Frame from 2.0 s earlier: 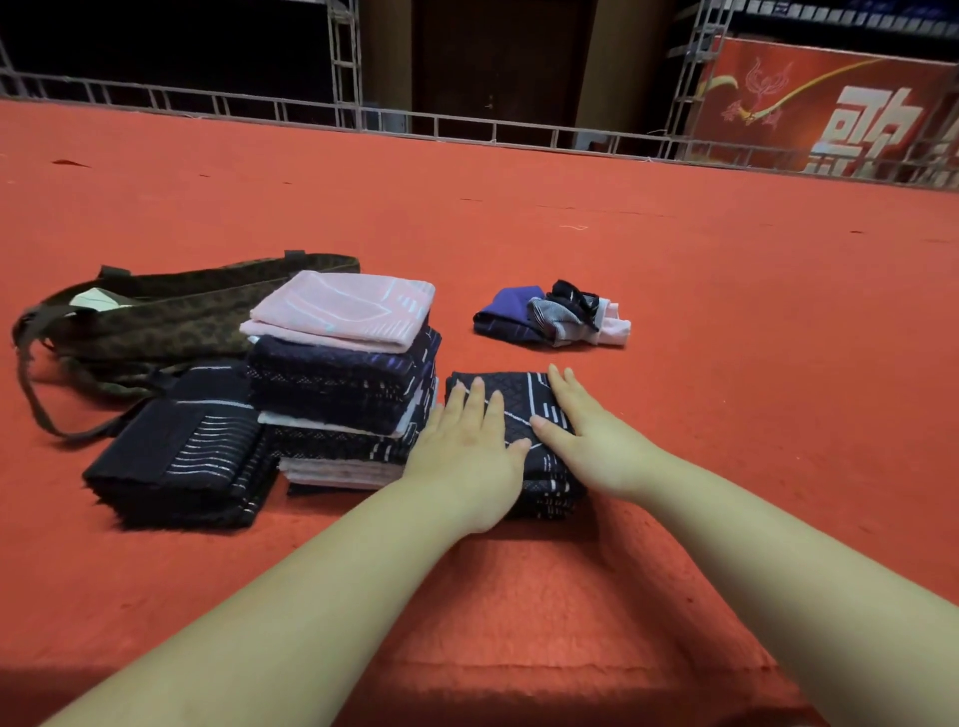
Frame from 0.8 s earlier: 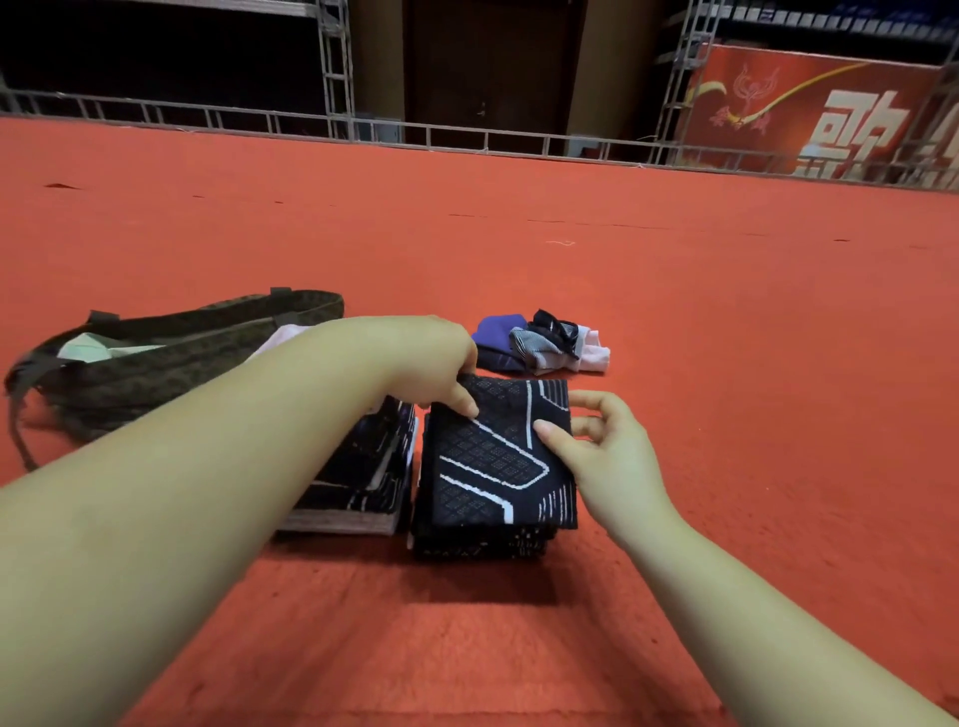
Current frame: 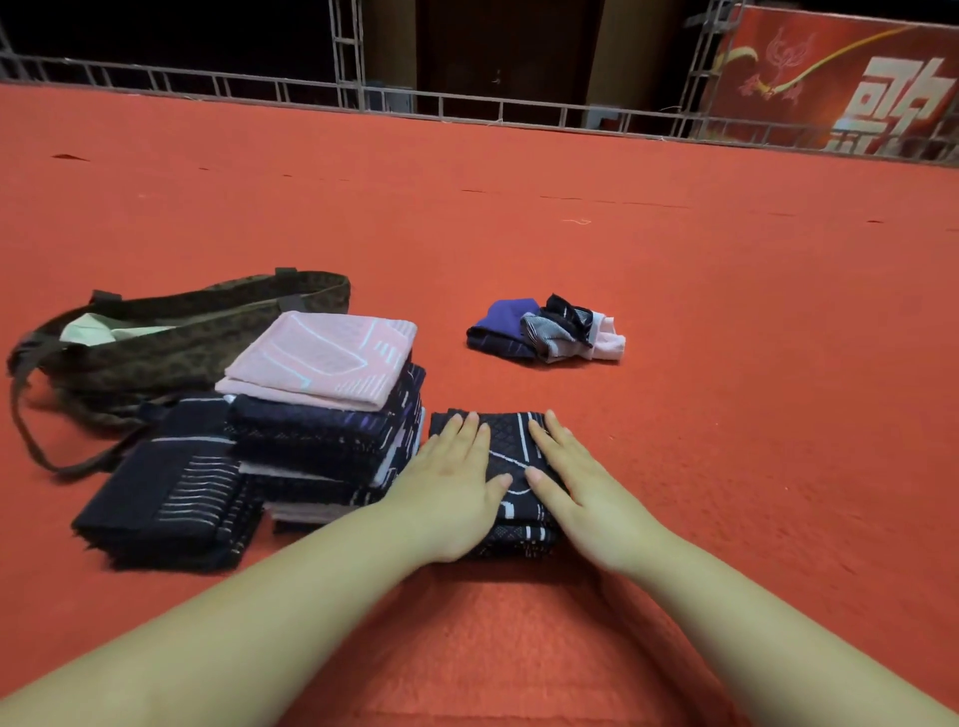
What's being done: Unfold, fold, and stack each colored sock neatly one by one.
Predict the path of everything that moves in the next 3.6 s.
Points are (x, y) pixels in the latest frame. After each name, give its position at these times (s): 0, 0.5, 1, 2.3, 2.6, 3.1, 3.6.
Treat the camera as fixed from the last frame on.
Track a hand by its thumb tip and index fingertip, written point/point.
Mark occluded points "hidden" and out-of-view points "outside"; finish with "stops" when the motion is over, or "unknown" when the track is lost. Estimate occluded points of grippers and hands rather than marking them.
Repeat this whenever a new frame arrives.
black sock with gray lining: (557, 328) (557, 328) (565, 318) (619, 456) (560, 497) (536, 551) (553, 561)
left hand: (505, 467)/(485, 415) (559, 372)/(548, 348) (556, 331)/(547, 336) (589, 411)/(557, 412) (530, 447)/(545, 432) (481, 465)/(502, 457) (506, 487)/(523, 430)
right hand: (526, 468)/(529, 413) (587, 433)/(599, 404) (582, 352)/(589, 335) (639, 435)/(644, 393) (573, 480)/(616, 408) (575, 499)/(575, 494) (608, 510)/(589, 490)

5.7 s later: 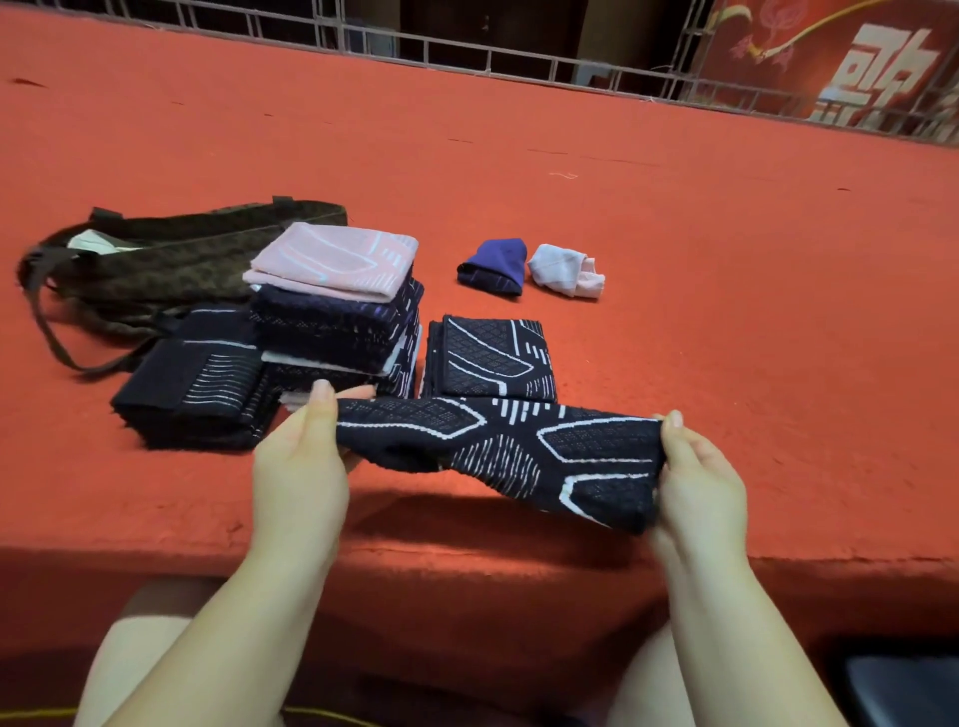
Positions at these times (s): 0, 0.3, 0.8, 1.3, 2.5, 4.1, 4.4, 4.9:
black sock with gray lining: (502, 453) (509, 489) (495, 497) (479, 503) (476, 484) (478, 494) (498, 491) (511, 492)
left hand: (323, 383)/(374, 391) (392, 415)/(397, 451) (473, 510)/(454, 501) (437, 456)/(412, 452) (473, 519)/(471, 472) (468, 440)/(449, 440) (453, 425)/(450, 415) (489, 424)/(497, 427)
right hand: (664, 408)/(641, 423) (616, 431)/(606, 439) (494, 512)/(502, 442) (558, 474)/(569, 483) (505, 486)/(501, 477) (504, 502)/(526, 490) (559, 510)/(580, 500) (527, 459)/(525, 434)

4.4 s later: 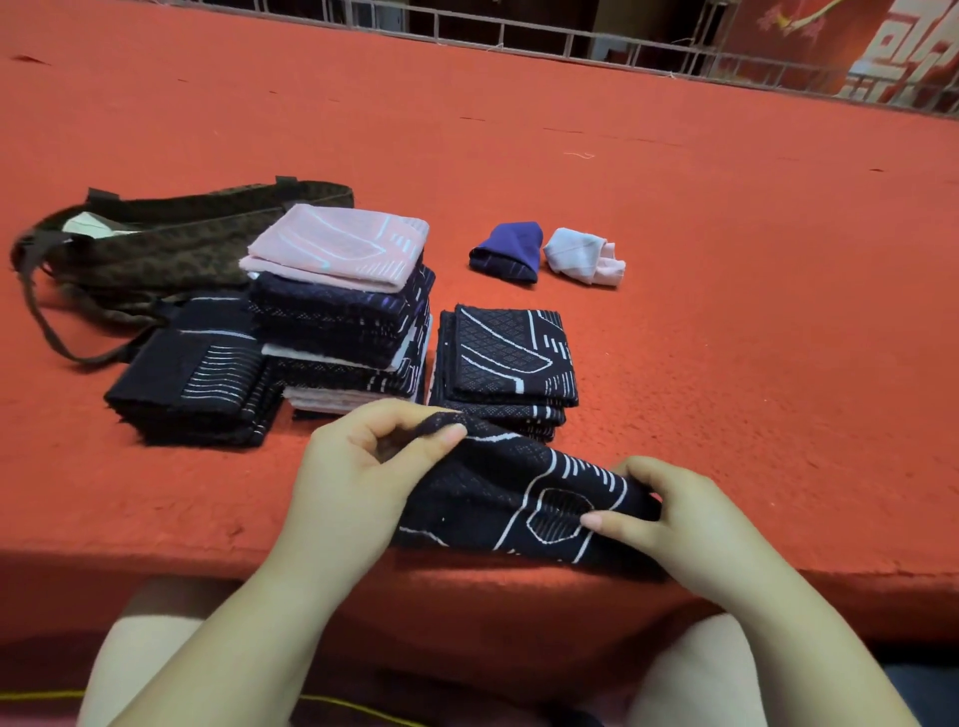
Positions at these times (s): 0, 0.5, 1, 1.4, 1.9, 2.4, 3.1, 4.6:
black sock with gray lining: (517, 499) (534, 507) (509, 525) (493, 494) (510, 519) (506, 523) (528, 531) (498, 523)
left hand: (470, 431)/(466, 419) (510, 432)/(518, 434) (492, 452)/(475, 457) (388, 396)/(382, 431) (434, 495)/(425, 456) (409, 520)/(409, 511) (404, 443)/(400, 440) (398, 533)/(412, 528)
right hand: (580, 518)/(603, 507) (552, 470)/(547, 440) (522, 450)/(526, 473) (578, 513)/(608, 526) (571, 492)/(584, 451) (595, 537)/(591, 515) (619, 462)/(632, 462) (387, 578)/(395, 540)

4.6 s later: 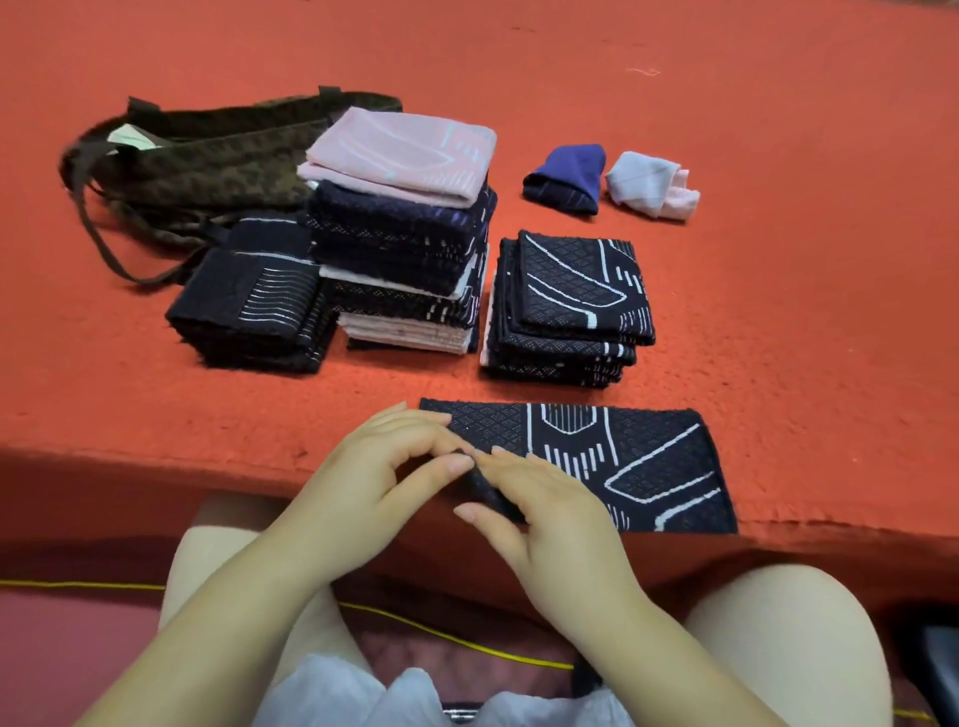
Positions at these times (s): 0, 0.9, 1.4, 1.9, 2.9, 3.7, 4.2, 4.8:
black sock with gray lining: (574, 462) (631, 477) (620, 514) (670, 370) (589, 276) stops
left hand: (472, 465)/(483, 461) (607, 440)/(603, 398) (659, 483)/(642, 465) (663, 284)/(673, 273) (580, 299)/(575, 265) (645, 180)/(623, 185) (572, 177)/(544, 184) (562, 163)/(540, 180)
right hand: (455, 508)/(458, 472) (672, 468)/(722, 422) (668, 482)/(689, 445) (713, 414)/(692, 405) (602, 246)/(617, 185) (647, 224)/(665, 191) (590, 251)/(602, 238) (601, 221)/(601, 212)

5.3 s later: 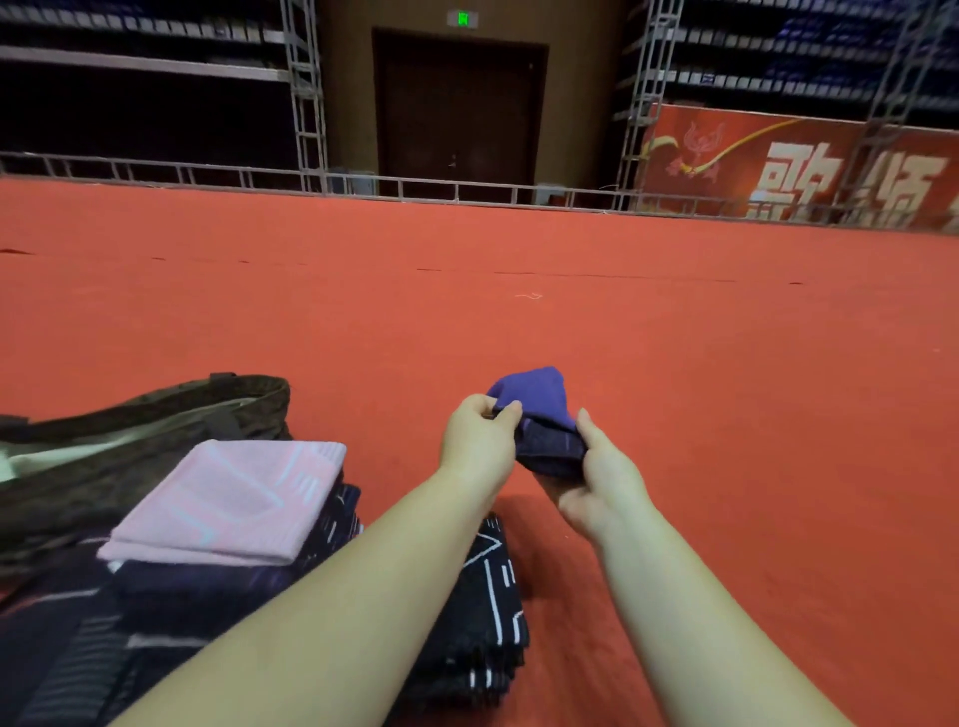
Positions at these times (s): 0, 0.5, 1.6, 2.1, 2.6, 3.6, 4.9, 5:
navy and purple sock: (538, 420) outside outside outside outside outside outside outside
left hand: (512, 403)/(511, 417) (475, 619)/(454, 584) outside outside/(319, 724) (260, 725)/outside outside outside outside
right hand: (570, 406)/(552, 411) (526, 682)/(530, 653) (512, 712)/outside (662, 695)/(630, 705) (685, 692)/outside outside (654, 712)/outside (668, 708)/outside

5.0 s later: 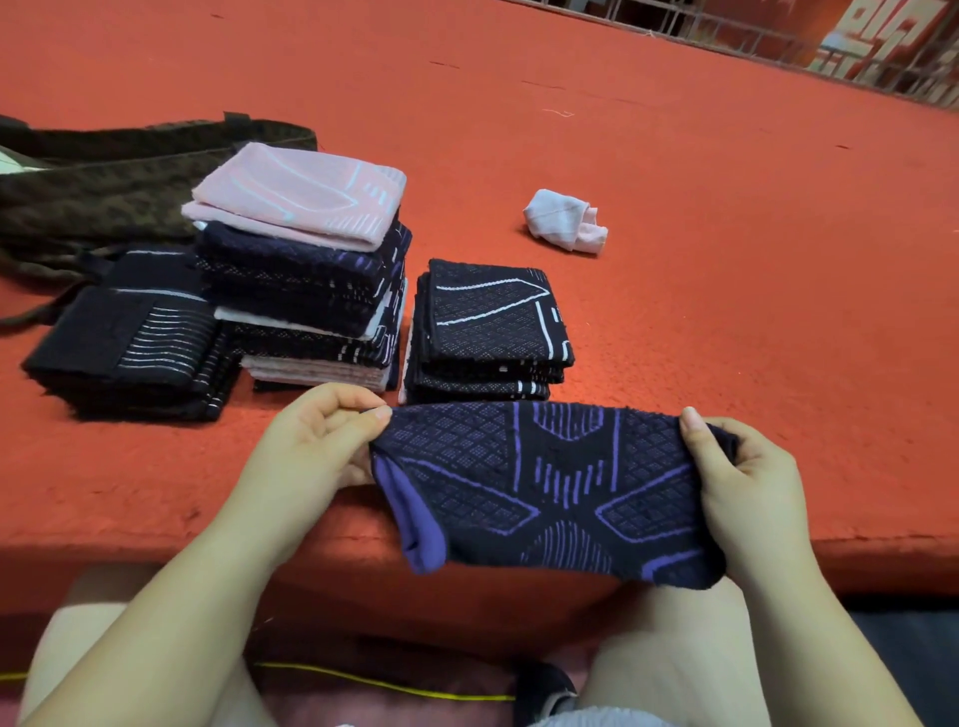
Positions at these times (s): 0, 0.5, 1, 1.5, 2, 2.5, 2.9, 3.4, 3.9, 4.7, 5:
navy and purple sock: (551, 492) (534, 493) (535, 483) (506, 477) (511, 482) (529, 474) (523, 487) (518, 487) (518, 487) (525, 499) (552, 492)
left hand: (388, 414)/(388, 413) (432, 426)/(430, 402) (434, 534)/(432, 498) (432, 493)/(416, 464) (373, 444)/(350, 430) (380, 404)/(367, 426) (378, 405)/(377, 385) (423, 495)/(388, 449) (387, 539)/(396, 510) (477, 467)/(472, 452) (540, 453)/(530, 432)
right hand: (683, 410)/(670, 434) (622, 428)/(647, 396) (498, 551)/(489, 506) (541, 504)/(545, 498) (653, 459)/(650, 469) (698, 415)/(680, 449) (643, 412)/(656, 407) (527, 510)/(546, 431) (406, 573)/(409, 499) (539, 505)/(534, 461) (602, 489)/(623, 454)

